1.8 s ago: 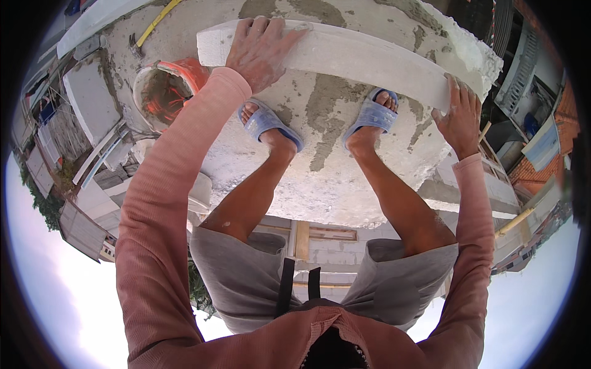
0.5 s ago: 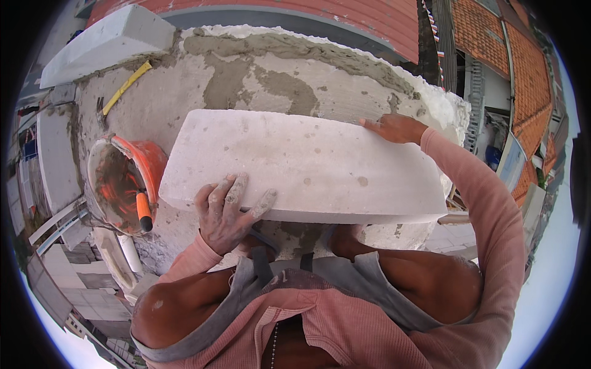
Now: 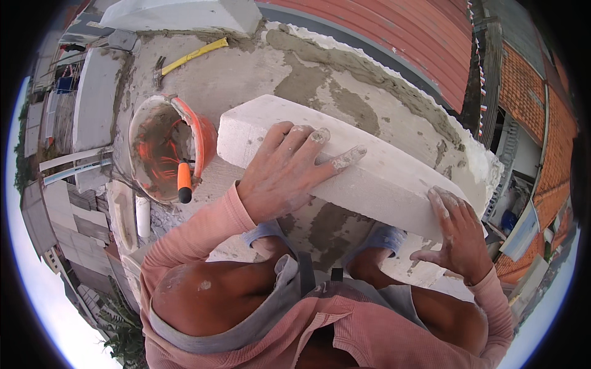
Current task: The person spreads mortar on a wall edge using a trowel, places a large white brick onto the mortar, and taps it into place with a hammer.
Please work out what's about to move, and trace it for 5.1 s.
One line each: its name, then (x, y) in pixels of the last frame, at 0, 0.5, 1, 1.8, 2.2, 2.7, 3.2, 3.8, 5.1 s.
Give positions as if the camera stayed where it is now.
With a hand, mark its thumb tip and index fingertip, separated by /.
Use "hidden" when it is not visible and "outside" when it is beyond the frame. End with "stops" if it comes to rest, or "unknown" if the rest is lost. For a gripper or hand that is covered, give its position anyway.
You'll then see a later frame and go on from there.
large white brick: (356, 166) (391, 118) (400, 113) (346, 150) stops
orange mortar bucket: (171, 148) (171, 148) (171, 148) (171, 148) (202, 130) (169, 134) (172, 129) (119, 110) (171, 133)
orange-handled trowel: (184, 172) (184, 172) (184, 172) (184, 172) (180, 157) (163, 107) (170, 133) (151, 129) (306, 11)
left hand: (311, 176)/(352, 152) (330, 106)/(379, 70) (330, 105)/(385, 67) (261, 202)/(260, 177) (131, 160)/(142, 149) (109, 143)/(119, 127) (116, 127)/(127, 113) (45, 136)/(48, 111) (122, 172)/(123, 156)
right hand: (418, 253)/(429, 195) (460, 202)/(476, 146) (474, 195)/(489, 140) (353, 177)/(340, 131) (184, 183)/(199, 164) (178, 115)/(181, 92) (196, 127)/(192, 120) (153, 138)/(164, 114) (329, 26)/(344, 19)

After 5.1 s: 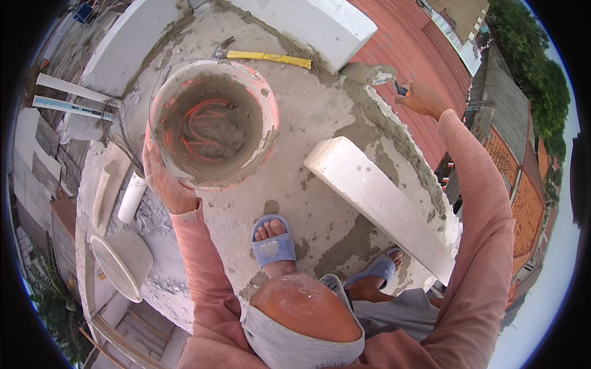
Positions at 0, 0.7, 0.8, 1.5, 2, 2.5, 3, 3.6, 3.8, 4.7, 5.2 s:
large white brick: (380, 201) (380, 201) (380, 201) (380, 201) (365, 200) (395, 196) (431, 153) (421, 142) (421, 140) (417, 141) (428, 138)
orange mortar bucket: (214, 125) (210, 125) (211, 124) (211, 129) (200, 153) stops
orange-handled trowel: (383, 77) (401, 14) (407, 9) (259, 117) (235, 149) stops
left hand: (148, 144)/(154, 124) (149, 146)/(155, 128) (151, 146)/(158, 129) (160, 156)/(161, 136) (134, 221)/(113, 179) (356, 164)/(403, 153) (405, 103)/(453, 103) (375, 73)/(424, 74) (375, 75)/(422, 70) (375, 76)/(416, 60) (401, 93)/(432, 64)
right hand: (395, 99)/(404, 96) (422, 43)/(416, 29) (430, 43)/(428, 30) (271, 114)/(304, 106) (414, 276)/(439, 230) (430, 261)/(450, 222) (463, 215)/(484, 177) (451, 194)/(470, 154) (450, 191)/(469, 153) (461, 213)/(481, 182) (463, 219)/(484, 185)

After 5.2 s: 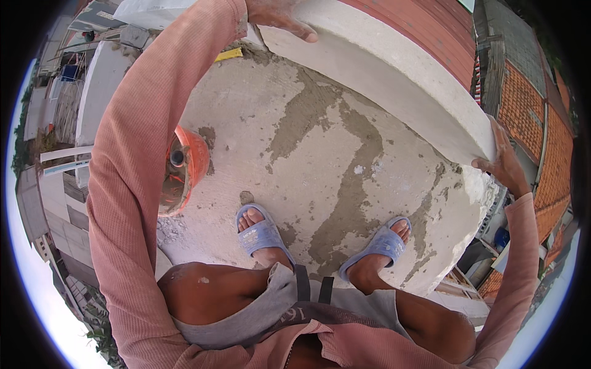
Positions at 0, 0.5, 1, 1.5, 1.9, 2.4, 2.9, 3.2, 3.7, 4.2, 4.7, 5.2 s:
large white brick: (392, 74) (375, 60) (378, 77) (332, 26) (357, 35) (368, 59) (367, 66) (403, 84) (398, 82) (374, 65) (376, 66) (376, 71)
yellow-handled claw hammer: (227, 54) (227, 54) (227, 54) (227, 54) (189, 77) outside (493, 66) (526, 235) (476, 203) (479, 202) (544, 185) (475, 148)
left hand: (310, 37)/outside (254, 7)/outside (355, 47)/outside (373, 46)/(376, 19) (379, 50)/(382, 25) (374, 74)/(379, 28) (354, 67)/(365, 18) (360, 71)/(378, 21) (354, 69)/(370, 19) (357, 68)/(369, 18) (360, 71)/(373, 22) (361, 71)/(375, 20)
right hand: (473, 165)/(489, 113) (476, 159)/(489, 115) (477, 159)/(488, 112) (190, 82)/(190, 74) (184, 87)/(188, 77) outside (483, 45)/(476, 66) (536, 219)/(531, 224) (485, 195)/(482, 199) (484, 185)/(479, 188) (547, 179)/(535, 173) (470, 148)/(471, 160)

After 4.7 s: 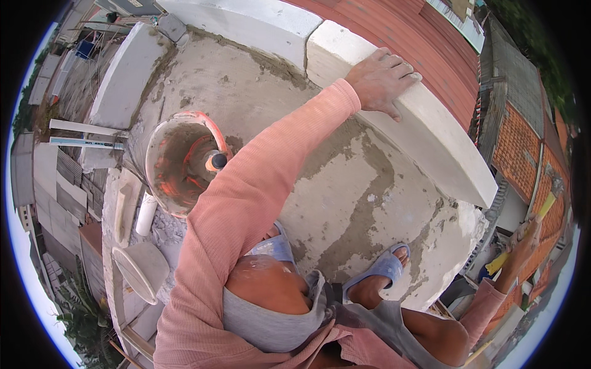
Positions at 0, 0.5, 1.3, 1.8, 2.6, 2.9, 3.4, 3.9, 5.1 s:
large white brick: (413, 115) (412, 119) (421, 121) (422, 136) (402, 116) (403, 121) (409, 131) (414, 153) (418, 154)
yellow-handled claw hammer: (531, 226) (474, 192) (534, 174) (504, 149) (386, 83) (383, 82) (442, 102) (464, 138) (470, 148)
left hand: (398, 117)/(417, 77) (399, 117)/(419, 77) (402, 124)/(414, 74) (386, 141)/(399, 89) (379, 116)/(396, 105) (379, 118)/(393, 105) (386, 142)/(399, 100) (386, 153)/(407, 118) (388, 149)/(411, 112)
right hand: (534, 218)/(524, 215) (473, 190)/(472, 201) (536, 169)/(525, 173) (500, 149)/(495, 154) (382, 77)/(382, 93) (378, 78)/(379, 95) (437, 102)/(435, 115) (459, 134)/(454, 149) (466, 148)/(463, 164)

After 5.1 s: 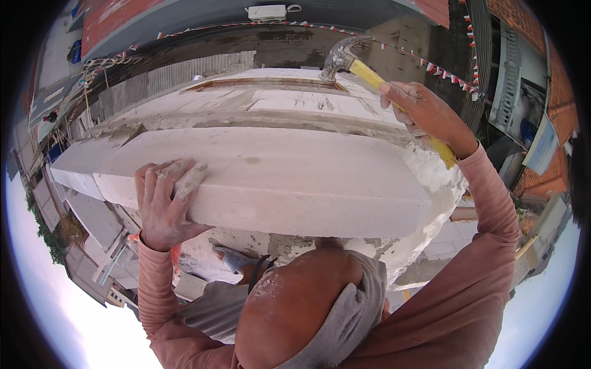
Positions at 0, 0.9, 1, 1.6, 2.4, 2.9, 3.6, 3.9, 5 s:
large white brick: (263, 183) (277, 179) (277, 178) (263, 187) (237, 169) (203, 178) (216, 173) (216, 174) (201, 147)
yellow-handled claw hammer: (388, 92) (406, 222) (402, 225) (408, 224) (423, 64) (168, 117) (167, 117) (191, 99) (268, 122)
left hand: (212, 221)/(200, 170) (203, 216)/(193, 168) (202, 216)/(193, 168) (205, 212)/(193, 162) (119, 197)/(128, 186) (118, 184)/(127, 165) (120, 186)/(124, 167) (120, 185)/(126, 167) (166, 178)/(183, 155)
right hand: (382, 91)/(392, 114) (409, 220)/(398, 234) (406, 221)/(396, 235) (418, 219)/(403, 231) (426, 64)/(409, 71) (156, 121)/(179, 123) (154, 121)/(178, 125) (178, 100)/(198, 110) (254, 114)/(285, 129)

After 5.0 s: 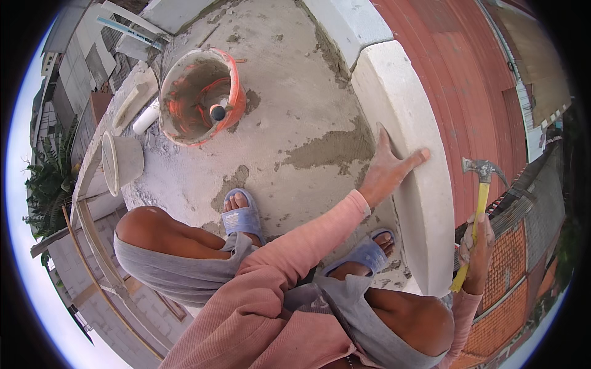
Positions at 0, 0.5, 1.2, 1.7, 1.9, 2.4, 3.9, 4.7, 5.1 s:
large white brick: (411, 157) (414, 165) (455, 212) (403, 211) (400, 208) (400, 214) (384, 199) (387, 180) (402, 166)
yellow-handled claw hammer: (477, 217) (486, 215) (473, 295) (397, 318) (395, 317) (404, 321) (356, 311) hidden hidden
left hand: (426, 152)/(380, 130) (419, 149)/(375, 127) (470, 192)/(446, 110) (399, 229)/(432, 232) (394, 227)/(427, 232) (412, 232)/(426, 235) (393, 99)/(383, 48) (371, 69)/(352, 58) (380, 65)/(355, 50)
right hand: (485, 214)/(472, 222) (492, 214)/(477, 222) (477, 295)/(465, 294) (404, 313)/(394, 314) (401, 313)/(389, 316) (408, 321)/(397, 321) (367, 305)/(360, 305) (382, 289)/(382, 289) (418, 301)/(419, 300)

